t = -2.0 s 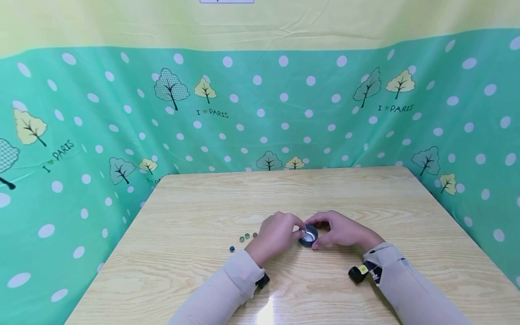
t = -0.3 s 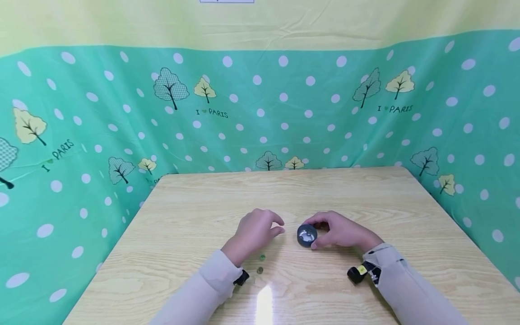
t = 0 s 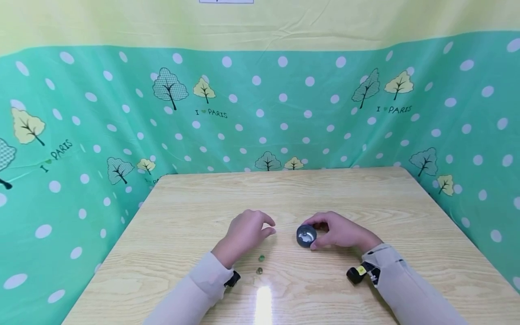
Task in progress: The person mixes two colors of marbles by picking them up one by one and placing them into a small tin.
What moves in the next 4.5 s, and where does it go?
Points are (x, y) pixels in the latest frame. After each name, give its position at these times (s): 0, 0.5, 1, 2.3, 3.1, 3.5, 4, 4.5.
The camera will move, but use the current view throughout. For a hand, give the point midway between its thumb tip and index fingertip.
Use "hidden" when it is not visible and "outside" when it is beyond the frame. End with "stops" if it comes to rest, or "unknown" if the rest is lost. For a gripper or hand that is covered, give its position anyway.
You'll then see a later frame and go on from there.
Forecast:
left hand: (272, 230) (264, 237) (258, 258) (252, 276) (257, 264) (261, 253) (268, 246) (277, 237)

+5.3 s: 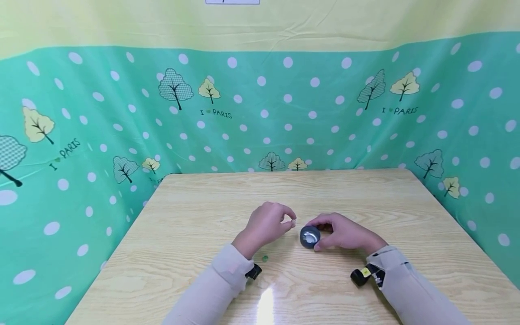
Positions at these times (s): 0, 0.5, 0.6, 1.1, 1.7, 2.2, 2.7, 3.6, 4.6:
dark brownish glass marble: (294, 221) (299, 225) (300, 226) (305, 228) (304, 232) (304, 233) (304, 233) (304, 233) hidden
left hand: (293, 224) (298, 228) (299, 229) (303, 232) stops

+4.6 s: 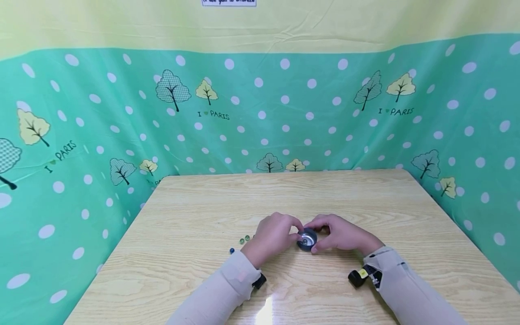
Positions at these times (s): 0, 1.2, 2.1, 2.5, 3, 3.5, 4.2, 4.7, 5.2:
left hand: (300, 236) (274, 230) (258, 235) (254, 240) (254, 241) (253, 241) (257, 239) (265, 233) (276, 232)

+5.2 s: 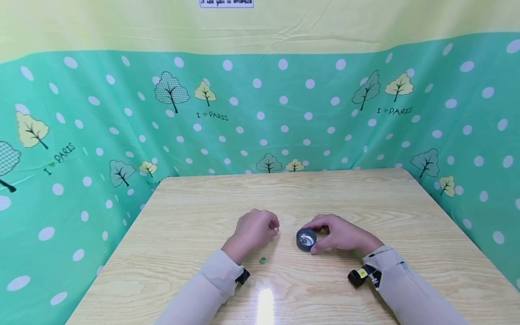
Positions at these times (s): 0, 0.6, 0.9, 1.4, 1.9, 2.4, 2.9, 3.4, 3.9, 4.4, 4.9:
dark brownish glass marble: (277, 229) (285, 228) (289, 228) (297, 229) (300, 232) (301, 232) (300, 232) (301, 233) (299, 234) (299, 233) hidden
left hand: (275, 232) (283, 232) (287, 232) (295, 234) stops

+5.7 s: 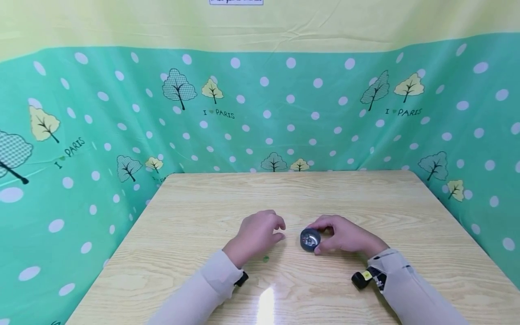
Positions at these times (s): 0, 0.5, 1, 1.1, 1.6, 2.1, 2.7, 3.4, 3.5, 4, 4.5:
dark blue glass marble: (235, 249) (235, 249) (235, 249) (235, 249) (235, 249) hidden hidden hidden hidden hidden (246, 232)
left hand: (282, 236) (266, 234) (255, 235) (252, 235) (240, 240) (235, 248) (231, 254) (225, 252) (226, 252) (231, 247) (242, 236)

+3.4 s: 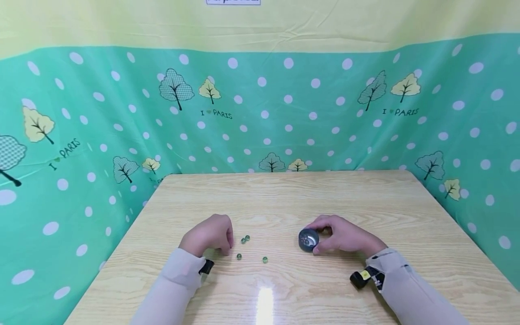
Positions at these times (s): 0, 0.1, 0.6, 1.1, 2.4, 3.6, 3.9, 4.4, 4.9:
dark blue glass marble: hidden hidden hidden (244, 232) (268, 224) (286, 225) (289, 225) (294, 227) (299, 229)
left hand: (223, 253) (224, 253) (229, 248) (240, 237) (265, 228) (284, 229) (287, 229) (293, 230) (298, 233)

